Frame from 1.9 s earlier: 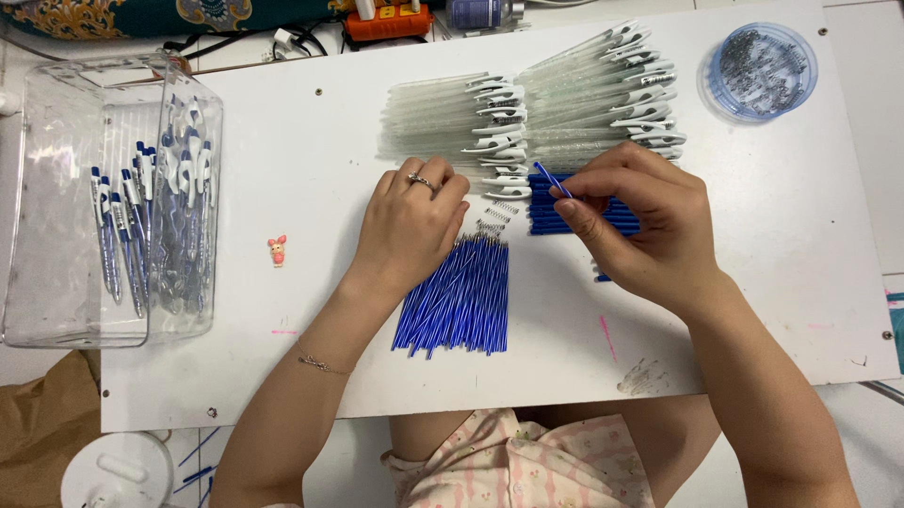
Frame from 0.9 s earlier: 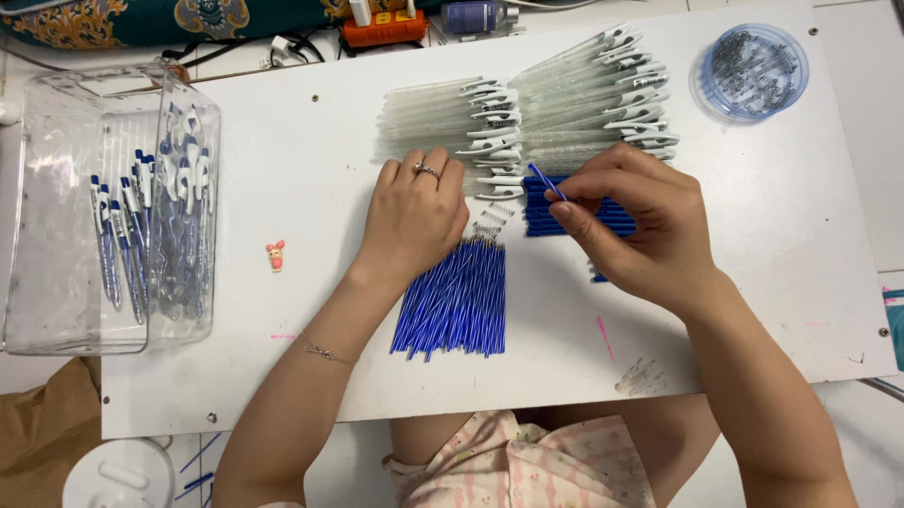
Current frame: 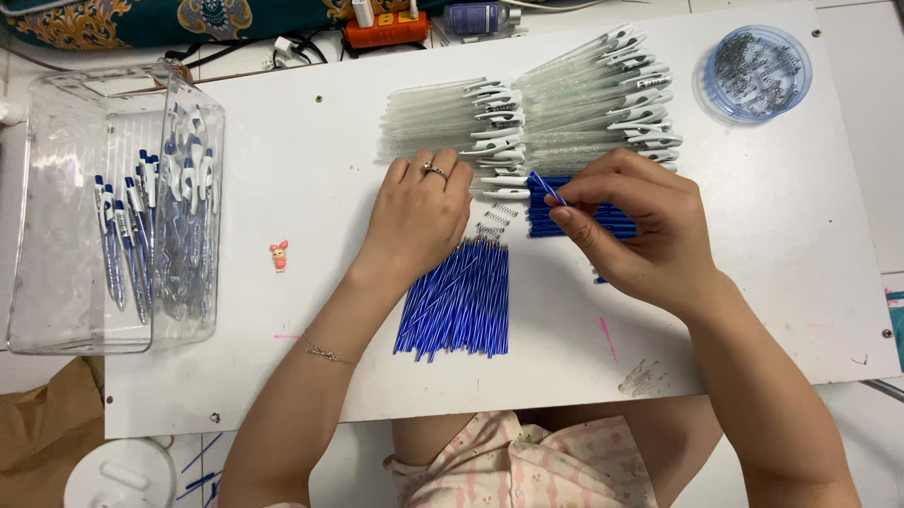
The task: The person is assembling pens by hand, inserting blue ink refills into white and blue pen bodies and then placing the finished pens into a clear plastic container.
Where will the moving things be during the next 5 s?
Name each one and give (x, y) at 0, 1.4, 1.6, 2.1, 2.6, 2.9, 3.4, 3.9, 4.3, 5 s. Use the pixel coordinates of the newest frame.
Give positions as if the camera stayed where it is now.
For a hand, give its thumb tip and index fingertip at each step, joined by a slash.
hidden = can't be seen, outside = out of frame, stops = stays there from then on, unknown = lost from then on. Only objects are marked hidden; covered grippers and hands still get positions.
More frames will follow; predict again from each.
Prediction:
clear pen barrel with white clip: (476, 193) (501, 192) (473, 169) (463, 152) (482, 188) (483, 187) (498, 213) (497, 216) (110, 145) hidden
blue pen plunger: hidden hidden hidden (553, 263) (591, 160) (581, 171) (551, 212) (548, 215) (113, 100) hidden
left hand: (461, 191)/(460, 181) (482, 211)/(503, 204) (467, 197)/(485, 192) (461, 191)/(479, 178) (471, 193)/(492, 174) (461, 186)/(484, 170) (480, 197)/(501, 193) (479, 196)/(495, 196) (109, 181)/(93, 165) (464, 272)/(453, 263)
right hand: (555, 208)/(557, 199) (540, 237)/(544, 190) (546, 234)/(554, 238) (563, 260)/(563, 262) (629, 166)/(593, 157) (617, 172)/(588, 173) (557, 214)/(559, 209) (541, 221)/(558, 202) (512, 217)/(509, 214) (519, 216)/(526, 216)

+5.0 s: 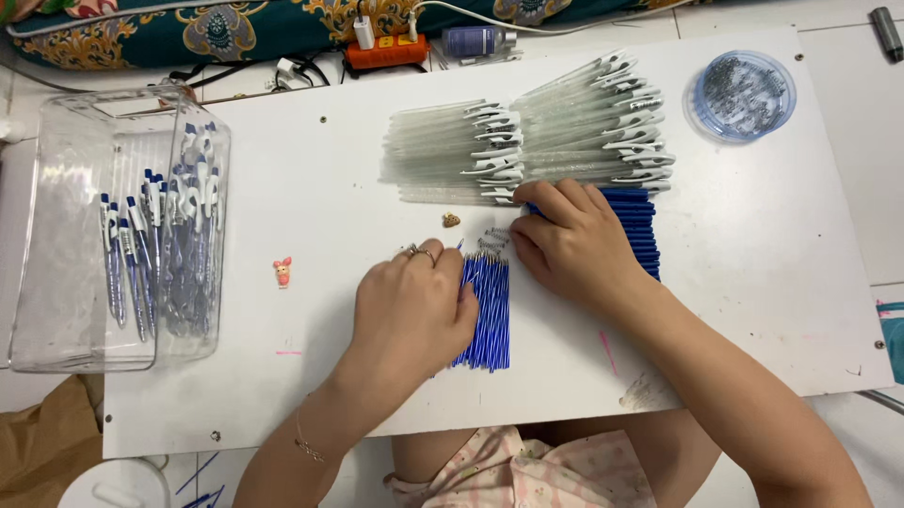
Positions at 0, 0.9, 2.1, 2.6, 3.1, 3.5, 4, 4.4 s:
clear pen barrel with white clip: (458, 198) (458, 198) (458, 198) (458, 198) (459, 200) (500, 208) (484, 189) (483, 188)
blue ink refill: hidden (490, 266) (486, 257) (575, 230) (639, 165) (635, 159) (525, 117) hidden
small metal spring: hidden (511, 257) (495, 248) hidden hidden hidden hidden hidden
left hand: (464, 285)/(453, 277) (480, 285)/(475, 284) (461, 271)/(486, 248) (433, 181)/(436, 167) (440, 182)/(446, 184) (482, 215)/(486, 215) (469, 210)/(474, 197) (464, 211)/(472, 197)
right hand: (516, 230)/(524, 230) (531, 236)/(524, 247) (502, 262)/(502, 262) (540, 218)/(535, 213) (569, 186)/(560, 177) (572, 188)/(560, 181) (547, 225)/(546, 208) (551, 264)/(549, 258)

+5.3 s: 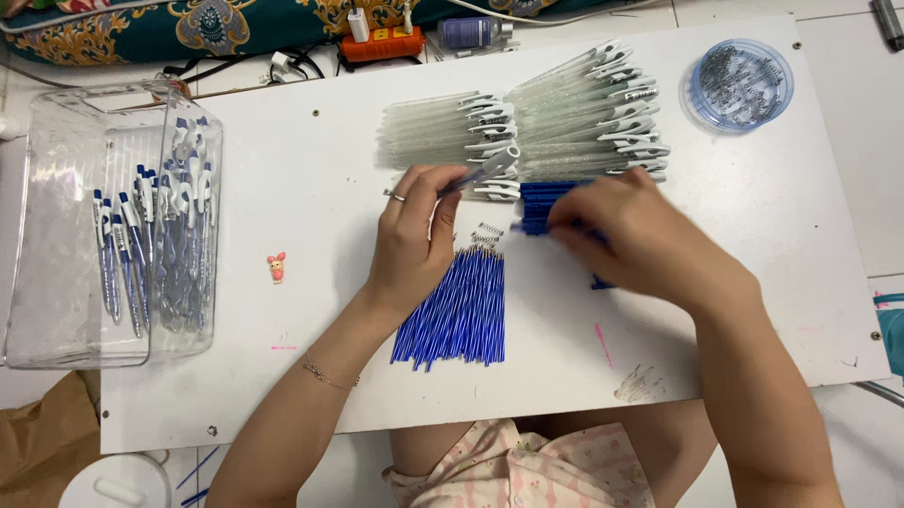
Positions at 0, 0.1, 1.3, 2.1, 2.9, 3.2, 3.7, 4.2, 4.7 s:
clear pen barrel with white clip: (470, 175) (471, 171) (492, 209) (490, 214) (493, 213) (491, 216) (488, 208) (490, 204) (132, 171)
blue pen plunger: (542, 227) (599, 185) (558, 209) hidden hidden hidden (552, 206) (558, 200) (138, 125)
left hand: (452, 190)/(464, 169) (439, 187)/(456, 167) (466, 199)/(480, 194) (471, 199)/(483, 197) (474, 198)/(487, 195) (476, 200)/(486, 198) (470, 194)/(482, 190) (464, 190)/(481, 185) (150, 216)/(115, 193)
right hand: (565, 236)/(560, 227) (596, 183)/(594, 178) (581, 188)/(545, 196) (565, 198)/(527, 202) (577, 197)/(542, 195) (566, 205)/(541, 189) (576, 191)/(543, 187) (563, 190)/(561, 198) (497, 233)/(492, 225)

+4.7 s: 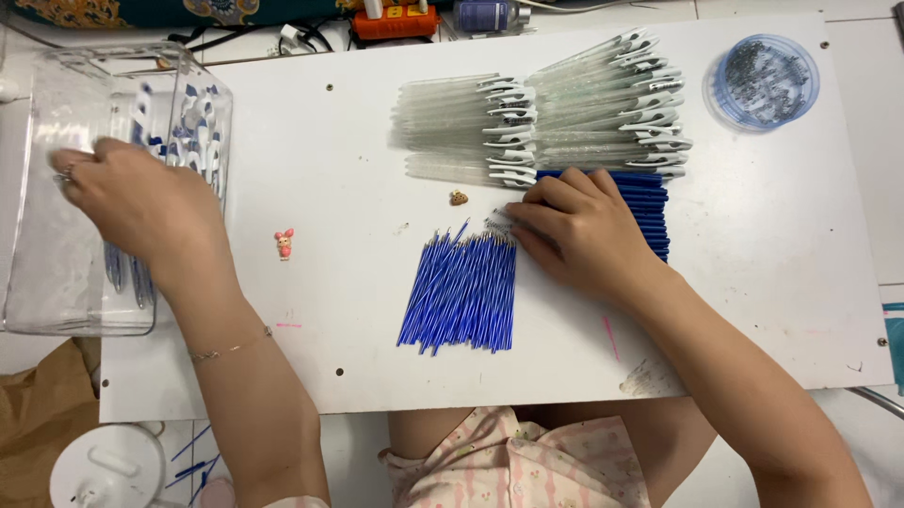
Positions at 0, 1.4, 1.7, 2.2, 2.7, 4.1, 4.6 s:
blue ink refill: hidden (468, 252) (468, 251) (471, 252) (471, 254) (557, 196) (621, 195)
small metal spring: (501, 216) (516, 222) (517, 221) (517, 224) (521, 220) hidden hidden
left hand: (155, 187)/(120, 160) (454, 273)/(454, 278) (451, 268)/(452, 273) (453, 270)/(457, 275) (456, 269)/(459, 272) (455, 188)/(460, 182) (442, 185)/(447, 186)
right hand: (513, 221)/(508, 212) (536, 204)/(538, 212) (534, 203)/(537, 211) (530, 208)/(535, 214) (541, 200)/(538, 207) (578, 172)/(572, 171) (578, 179)/(570, 175)

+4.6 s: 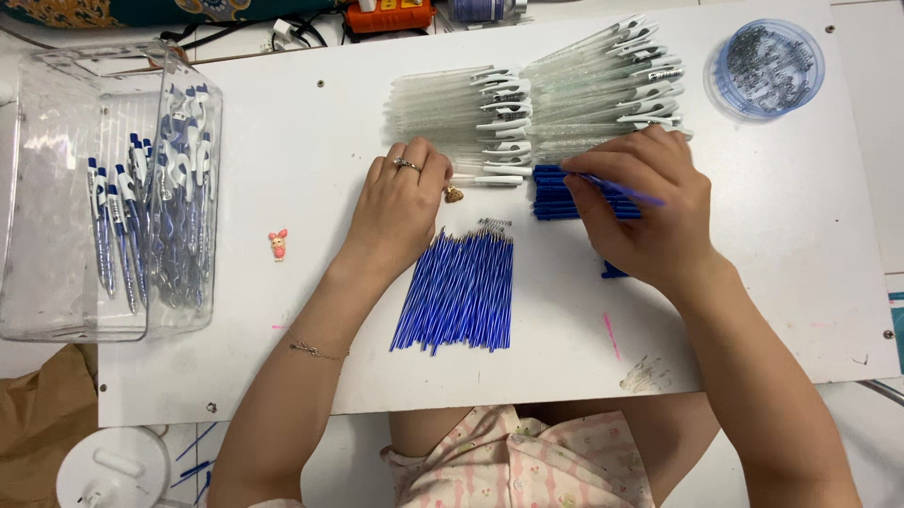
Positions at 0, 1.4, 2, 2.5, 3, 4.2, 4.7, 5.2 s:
clear pen barrel with white clip: (463, 179) (483, 160) (480, 157) (488, 175) (500, 197) (134, 176) (141, 168) (141, 168)
blue pen plunger: hidden (558, 233) (598, 166) (580, 171) (571, 201) hidden hidden hidden
small metal spring: hidden hidden hidden hidden hidden hidden (499, 226) (512, 208)
left hand: (435, 180)/(440, 181) (463, 184)/(470, 183) (433, 184)/(465, 167) (432, 185)/(466, 176) (465, 187)/(476, 196) (130, 215)/(129, 191) (450, 241)/(432, 253) (461, 268)/(450, 279)
right hand: (572, 172)/(563, 167) (559, 236)/(556, 235) (609, 172)/(602, 163) (607, 160)/(595, 165) (568, 207)/(576, 201) (507, 221)/(508, 218) (515, 221)/(522, 221) (532, 203)/(537, 206)

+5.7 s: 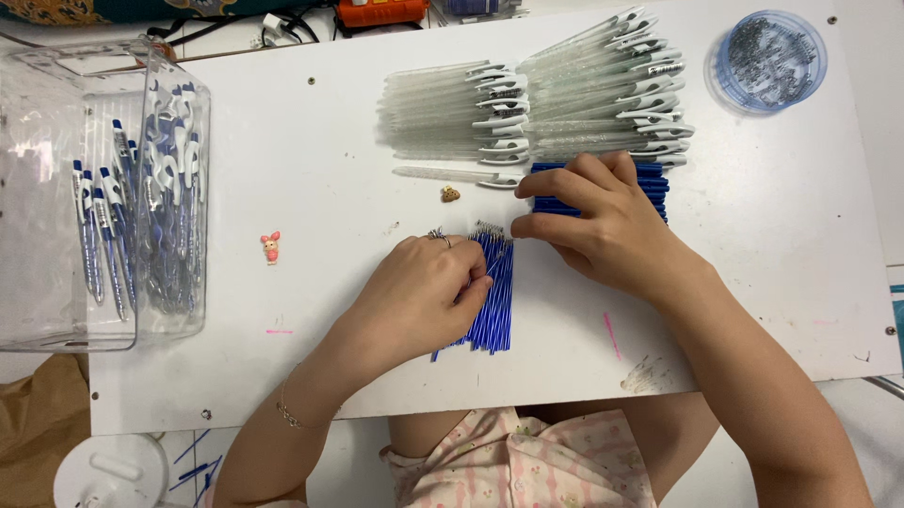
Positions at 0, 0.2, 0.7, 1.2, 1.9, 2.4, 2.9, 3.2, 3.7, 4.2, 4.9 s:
clear pen barrel with white clip: (458, 175) (458, 175) (458, 175) (458, 175) (465, 172) (463, 184) (466, 183) (465, 183) (481, 176) (461, 145) (478, 179)
blue ink refill: hidden hidden (485, 269) (493, 228) (597, 131) (555, 165) (561, 170) (560, 168) hidden hidden hidden
blue pen plunger: hidden hidden hidden hidden hidden hidden hidden hidden hidden (555, 237) (584, 170)
small metal spring: (513, 220) (514, 225) (518, 239) (504, 240) hidden hidden hidden hidden hidden hidden hidden
left hand: (478, 275)/(479, 284) (480, 276)/(479, 285) (483, 277)/(483, 284) (494, 235)/(488, 237) (456, 189)/(458, 177) (445, 188)/(459, 182) (413, 209)/(466, 182) (420, 206)/(466, 183) (451, 193)/(484, 178) (431, 167)/(453, 146) (465, 179)/(482, 169)
right hand: (529, 220)/(523, 232) (531, 216)/(525, 227) (537, 210)/(526, 227) (510, 237)/(498, 210) (604, 149)/(599, 129) (619, 145)/(583, 155) (621, 144)/(587, 155) (629, 142)/(590, 153) (567, 194)/(540, 175) (565, 237)/(576, 245) (605, 167)/(601, 163)

